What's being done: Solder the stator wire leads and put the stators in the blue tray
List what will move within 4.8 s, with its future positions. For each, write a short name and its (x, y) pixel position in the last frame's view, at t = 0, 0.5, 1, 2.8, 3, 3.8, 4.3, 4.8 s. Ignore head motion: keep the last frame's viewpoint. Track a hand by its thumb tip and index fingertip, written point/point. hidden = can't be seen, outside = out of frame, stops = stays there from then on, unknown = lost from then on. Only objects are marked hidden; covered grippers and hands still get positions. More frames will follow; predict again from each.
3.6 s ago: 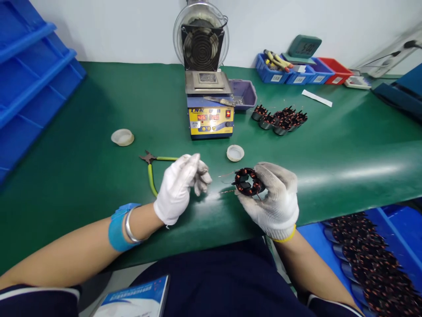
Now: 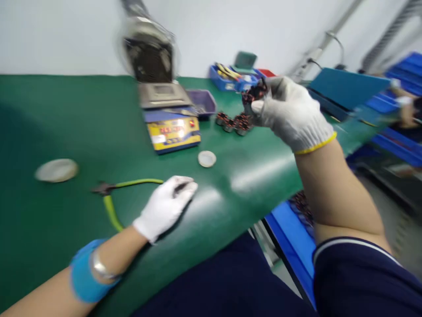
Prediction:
black stator with copper windings: (255, 95) (297, 213) hidden hidden hidden hidden hidden hidden
black stator with copper windings: (242, 128) (242, 128) (242, 128) (203, 214) (202, 190) (203, 198) (219, 192) (221, 198)
left hand: (197, 186)/(193, 185) (202, 190)/(196, 187) (214, 193)/(199, 189) (205, 190)/(210, 212) (170, 170)/(162, 202) (221, 217)/(199, 176) (188, 203)/(177, 209) (186, 178)/(181, 189)
right hand: (262, 122)/(270, 100) (289, 209)/(298, 210) (281, 184)/(298, 168) (207, 198)/(207, 204) (213, 206)/(203, 212) (200, 213)/(200, 183) (218, 204)/(217, 182) (216, 208)/(216, 184)

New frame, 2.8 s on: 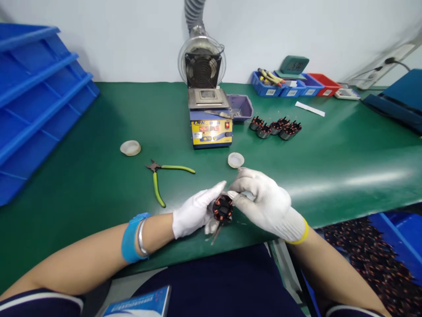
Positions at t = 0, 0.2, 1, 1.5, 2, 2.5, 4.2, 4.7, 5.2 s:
black stator with copper windings: (223, 209) (226, 185) (226, 194) (242, 192) (243, 198) (261, 165) (208, 81) (218, 70) (277, 92)
left hand: (230, 182)/(230, 205) (203, 158)/(192, 184) (241, 210)/(226, 169) (215, 186)/(204, 190) (216, 166)/(209, 176) (206, 159)/(203, 171) (219, 178)/(218, 176) stops
right hand: (230, 191)/(230, 197) (235, 195)/(226, 198) (222, 203)/(226, 175) (240, 200)/(243, 176) (237, 203)/(242, 179) (252, 173)/(259, 153) (197, 69)/(205, 71) (202, 78)/(217, 74) (281, 101)/(290, 88)

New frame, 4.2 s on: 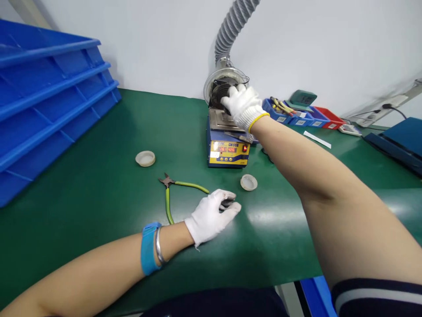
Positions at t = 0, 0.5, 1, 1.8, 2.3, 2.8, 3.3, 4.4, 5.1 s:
black stator with copper windings: (228, 103) (238, 96) (301, 127) (364, 303) hidden hidden hidden hidden hidden
black stator with copper windings: (276, 156) (276, 156) (276, 156) (276, 156) (276, 156) (251, 230) (243, 234) (237, 232) (263, 229)
left hand: (239, 204)/(235, 200) (239, 206)/(237, 200) (240, 206)/(235, 200) (245, 214)/(235, 204) (245, 214)/(239, 208) (266, 254)/(257, 209) (252, 220)/(254, 215) (240, 212)/(239, 222) (249, 202)/(231, 221)
right hand: (224, 95)/(230, 97) (228, 103)/(241, 101) (310, 140)/(316, 128) (347, 290)/(358, 289) (277, 163)/(281, 153) (265, 243)/(258, 233) (250, 243)/(250, 224) (240, 236)/(244, 216) (255, 237)/(270, 213)

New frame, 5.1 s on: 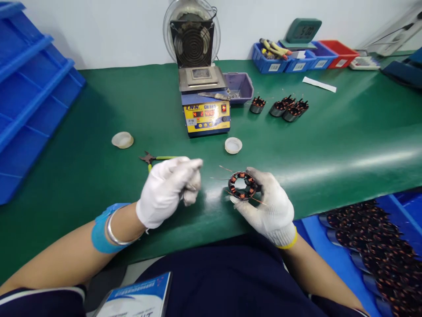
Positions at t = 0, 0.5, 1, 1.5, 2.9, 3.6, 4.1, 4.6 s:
black stator with copper windings: (242, 187) (233, 186) (204, 194) (191, 198) (212, 189) (234, 185) (241, 178) (245, 140)
left hand: (207, 158)/(197, 182) (210, 149)/(219, 177) (212, 169)/(226, 181) (208, 153)/(211, 191) (229, 213)/(230, 170) (229, 189)/(216, 205) (222, 169)/(210, 181) (216, 160)/(211, 172)
right hand: (231, 194)/(246, 170) (219, 197)/(230, 168) (232, 189)/(228, 194) (228, 196)/(219, 198) (220, 198)/(219, 175) (235, 192)/(242, 164) (237, 184)/(249, 161) (248, 149)/(247, 133)

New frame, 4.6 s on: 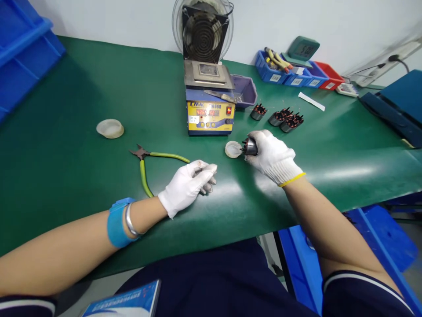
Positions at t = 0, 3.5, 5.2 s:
black stator with copper windings: (250, 147) (337, 260) hidden
black stator with copper windings: (288, 125) (288, 125) (213, 182)
left hand: (222, 166)/(212, 176) (227, 185)/(217, 177) (206, 152)/(217, 165)
right hand: (248, 155)/(248, 139) (323, 250)/(349, 249) (234, 186)/(230, 192)

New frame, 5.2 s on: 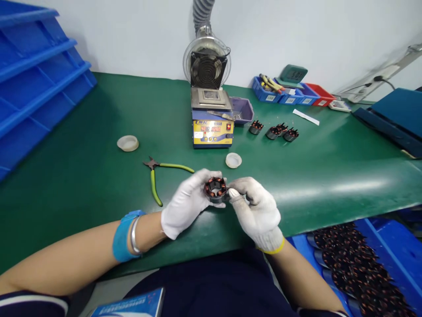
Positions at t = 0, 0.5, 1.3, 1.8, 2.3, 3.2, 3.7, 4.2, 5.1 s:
black stator with copper windings: (216, 189) (213, 194) (224, 185) (239, 194) (248, 194) (248, 153) (245, 145) (211, 76) hidden
left hand: (209, 160)/(218, 172) (200, 152)/(197, 165) (229, 207)/(214, 162) (220, 197)/(203, 209) (226, 181)/(212, 187) (225, 180)/(218, 185) (225, 183)/(221, 185) (225, 189)/(224, 186) (225, 187)/(224, 186)
right hand: (233, 189)/(229, 195) (228, 191)/(222, 191) (211, 203)/(225, 171) (237, 203)/(239, 179) (242, 202)/(249, 180) (246, 163)/(246, 142) (245, 149)/(238, 137) (213, 77)/(210, 70) unknown

